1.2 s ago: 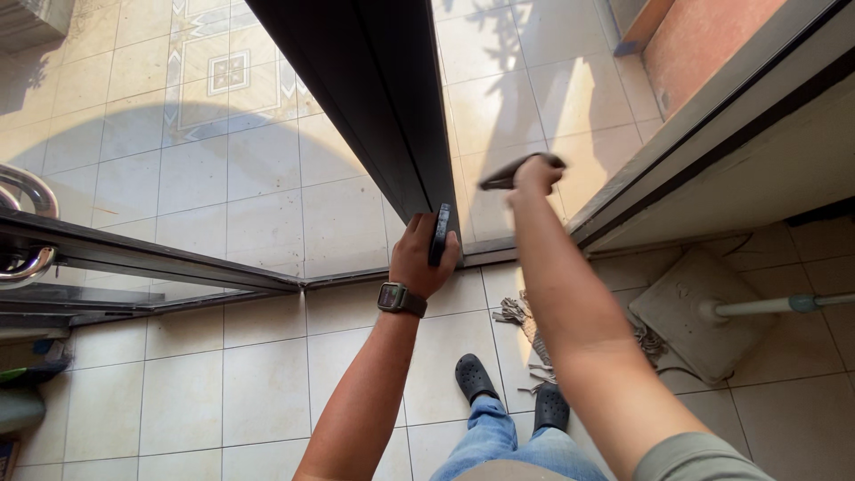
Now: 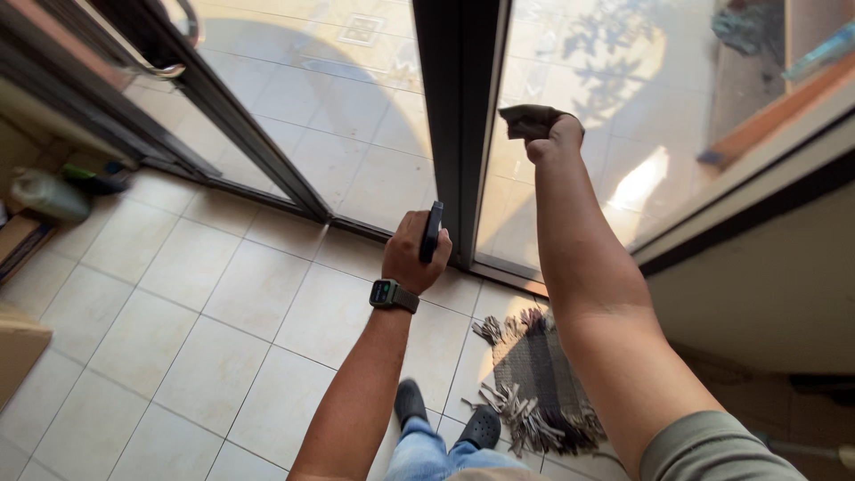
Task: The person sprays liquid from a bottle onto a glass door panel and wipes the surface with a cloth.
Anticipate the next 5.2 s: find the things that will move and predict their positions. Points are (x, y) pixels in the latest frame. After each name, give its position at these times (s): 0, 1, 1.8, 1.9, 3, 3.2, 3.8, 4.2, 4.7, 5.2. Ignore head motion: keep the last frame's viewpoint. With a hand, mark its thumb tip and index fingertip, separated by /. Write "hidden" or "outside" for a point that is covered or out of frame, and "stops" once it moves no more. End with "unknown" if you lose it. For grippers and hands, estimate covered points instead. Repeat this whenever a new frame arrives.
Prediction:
dark spray bottle: (430, 237) (310, 368) outside outside outside outside outside outside outside outside
gray-brown wiping cloth: (529, 122) (464, 292) (381, 463) outside outside outside outside outside outside outside
left hand: (443, 231)/(434, 220) (318, 362)/(306, 349) outside outside outside outside outside outside outside outside
right hand: (554, 117)/(536, 108) (477, 277)/(469, 255) (371, 469)/(379, 432) outside/(386, 453) outside outside outside outside outside outside

